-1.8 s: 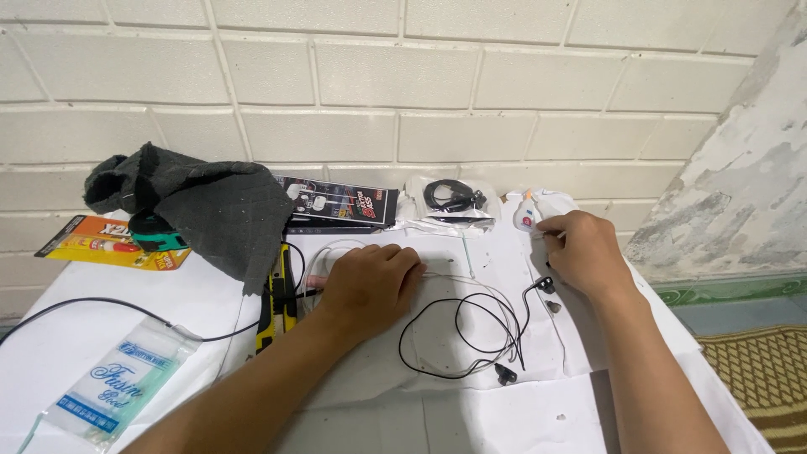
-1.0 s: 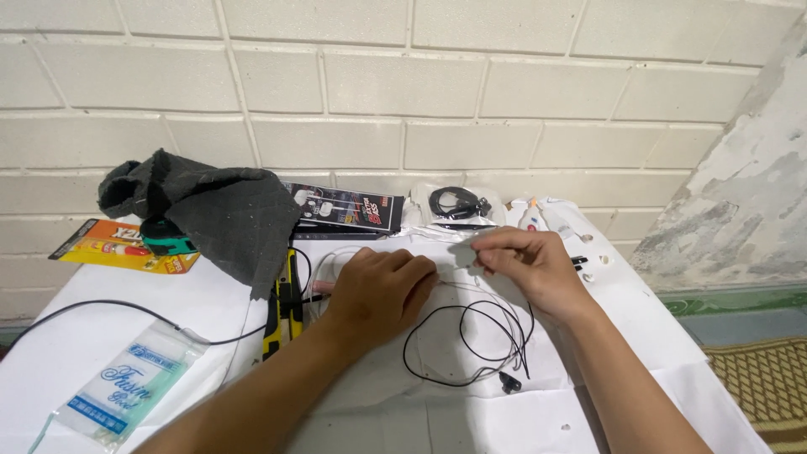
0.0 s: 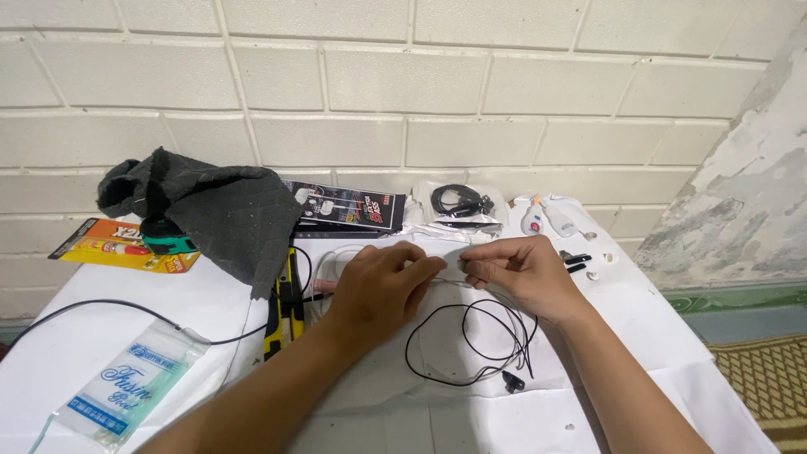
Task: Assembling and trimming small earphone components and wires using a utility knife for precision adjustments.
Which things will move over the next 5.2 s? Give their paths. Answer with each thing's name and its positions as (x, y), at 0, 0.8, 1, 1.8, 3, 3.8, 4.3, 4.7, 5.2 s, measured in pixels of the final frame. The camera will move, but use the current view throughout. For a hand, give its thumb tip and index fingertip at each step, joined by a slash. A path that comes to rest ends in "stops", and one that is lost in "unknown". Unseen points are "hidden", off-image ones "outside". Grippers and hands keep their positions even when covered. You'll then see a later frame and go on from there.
left hand: (430, 271)/(441, 264) (423, 273)/(434, 266) (426, 274)/(434, 268) (425, 270)/(436, 258) (422, 270)/(425, 264) (430, 264)/(431, 253) (427, 266)/(426, 257) stops
right hand: (465, 269)/(461, 253) (553, 240)/(547, 229) (558, 250)/(552, 239) (469, 263)/(459, 262) (471, 259)/(464, 258) (472, 258)/(463, 255) (469, 259)/(462, 255) (471, 254)/(464, 242) (471, 253)/(467, 252)

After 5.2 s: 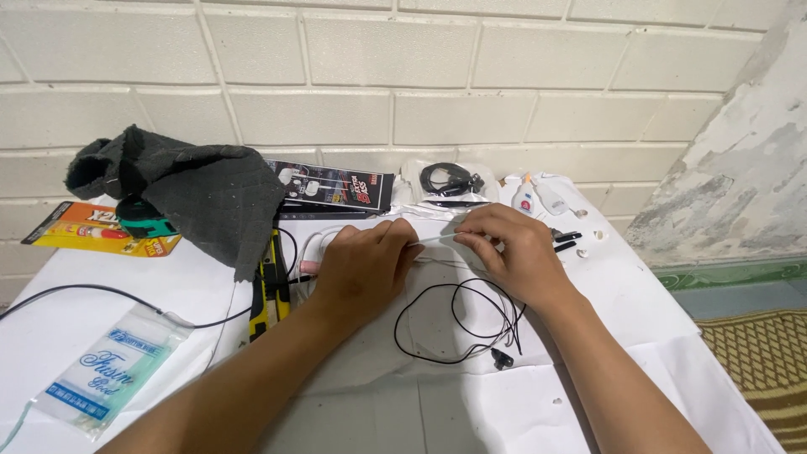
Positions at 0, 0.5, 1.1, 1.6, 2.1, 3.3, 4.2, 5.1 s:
glue bottle with orange tip: (525, 199) (525, 199) (525, 199) (525, 199) (525, 199) (525, 199) (538, 209) (537, 200)
left hand: (417, 246)/(413, 239) (423, 247)/(412, 248) (417, 243)/(413, 242) (417, 243)/(401, 253) (419, 245)/(395, 267) (425, 252)/(407, 263) stops
right hand: (460, 232)/(457, 231) (459, 234)/(455, 234) (462, 236)/(452, 236) (457, 246)/(444, 240) (449, 253)/(437, 246) (545, 229)/(541, 200) (548, 219)/(544, 204) (529, 212)/(535, 198)

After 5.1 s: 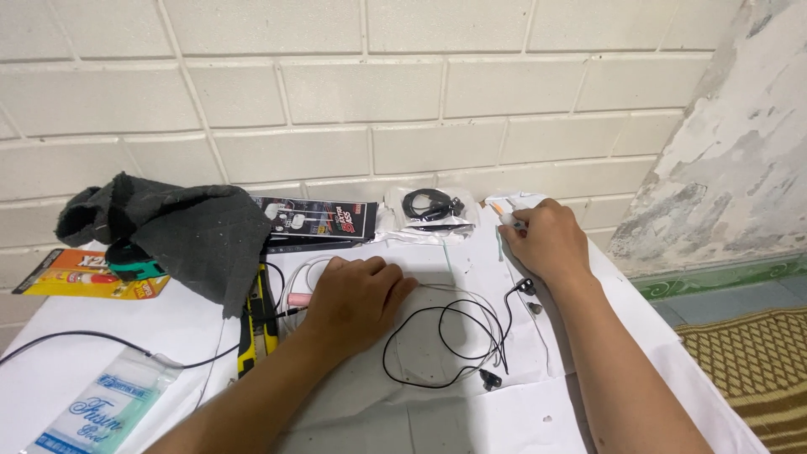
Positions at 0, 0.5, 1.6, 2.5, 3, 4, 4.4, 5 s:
glue bottle with orange tip: (512, 221) (494, 186) (515, 196) (515, 196) (515, 196) (531, 208) (515, 166) (502, 174)
right hand: (511, 230)/(516, 217) (483, 192)/(494, 197) (520, 168)/(526, 177) (528, 191)/(534, 187) (528, 196)/(533, 184) (505, 234)/(513, 238) (505, 193)/(511, 180) (500, 195)/(506, 189)

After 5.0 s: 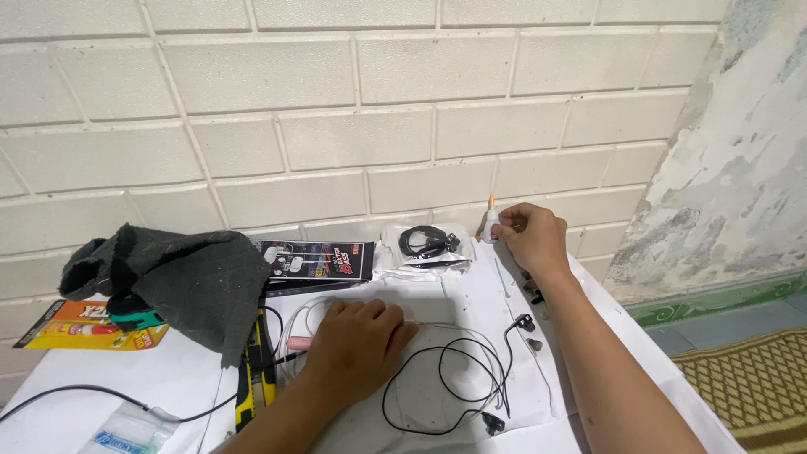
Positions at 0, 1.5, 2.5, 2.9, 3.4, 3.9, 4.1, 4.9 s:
glue bottle with orange tip: (492, 223) (513, 267) stops
translucent white glue bottle: hidden hidden (518, 221) (524, 226) (530, 236) (538, 250) (542, 257) (542, 257)
left hand: (414, 325)/(395, 334) (412, 325)/(395, 334) (412, 325)/(394, 334) (412, 325)/(394, 336) (413, 325)/(395, 332) (447, 325)/(431, 328) (478, 319)/(467, 317) (294, 338)/(277, 327)
right hand: (497, 230)/(502, 223) (513, 242)/(517, 238) (513, 227)/(528, 226) (527, 223)/(538, 220) (529, 220)/(545, 227) (506, 314)/(510, 310) (507, 318)/(507, 316) (537, 341)/(525, 323)

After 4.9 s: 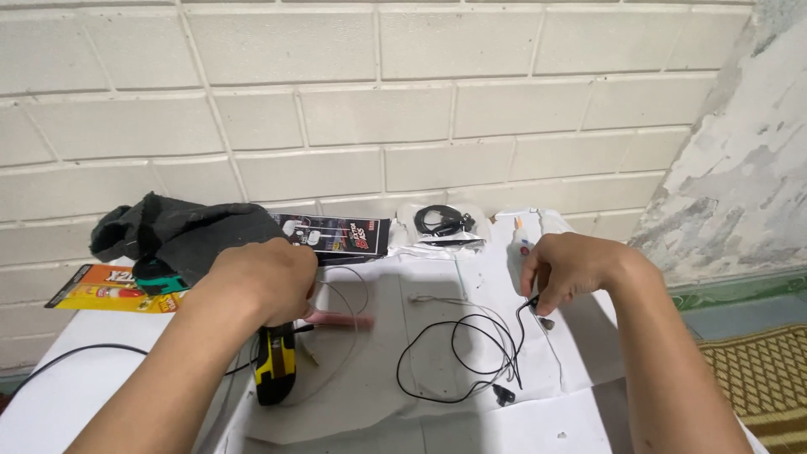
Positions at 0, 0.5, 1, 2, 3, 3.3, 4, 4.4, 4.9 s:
pink razor knife: (340, 320) (346, 321) (351, 327) (392, 341) (383, 292) (392, 269) (421, 260) (418, 252) (432, 258)
left hand: (306, 307)/(289, 296) (305, 339)/(301, 317) (303, 329)/(302, 312) (381, 390)/(370, 345) (375, 290)/(375, 294) (393, 268)/(391, 286) (408, 263)/(406, 269) (414, 250)/(410, 256) (413, 258)/(415, 261)
right hand: (542, 321)/(530, 303) (536, 301)/(534, 292) (544, 299)/(538, 288) (533, 260)/(537, 273) (401, 298)/(398, 287) (415, 275)/(416, 275) (417, 273)/(432, 260) (428, 263)/(438, 261) (428, 263)/(450, 254)

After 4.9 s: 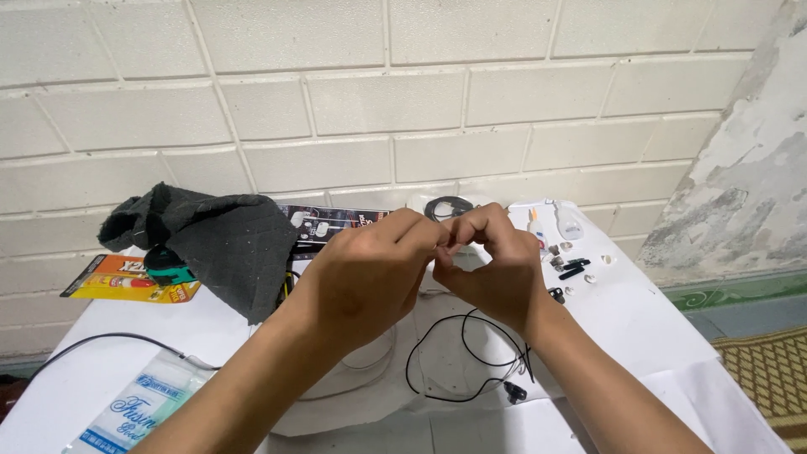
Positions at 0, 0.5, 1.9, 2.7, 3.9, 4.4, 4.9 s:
pink razor knife: (440, 250) (429, 232) (452, 212) (423, 259) (409, 257) stops
left hand: (420, 250)/(422, 252) (421, 224)/(434, 227) (388, 232)/(410, 244) (412, 262)/(421, 264) (407, 266)/(405, 255) stops
right hand: (436, 255)/(459, 246) (444, 231)/(442, 233) (511, 182)/(479, 194) (447, 248)/(447, 244) (463, 249)/(460, 245) (459, 249)/(462, 248) (459, 252)/(464, 253)

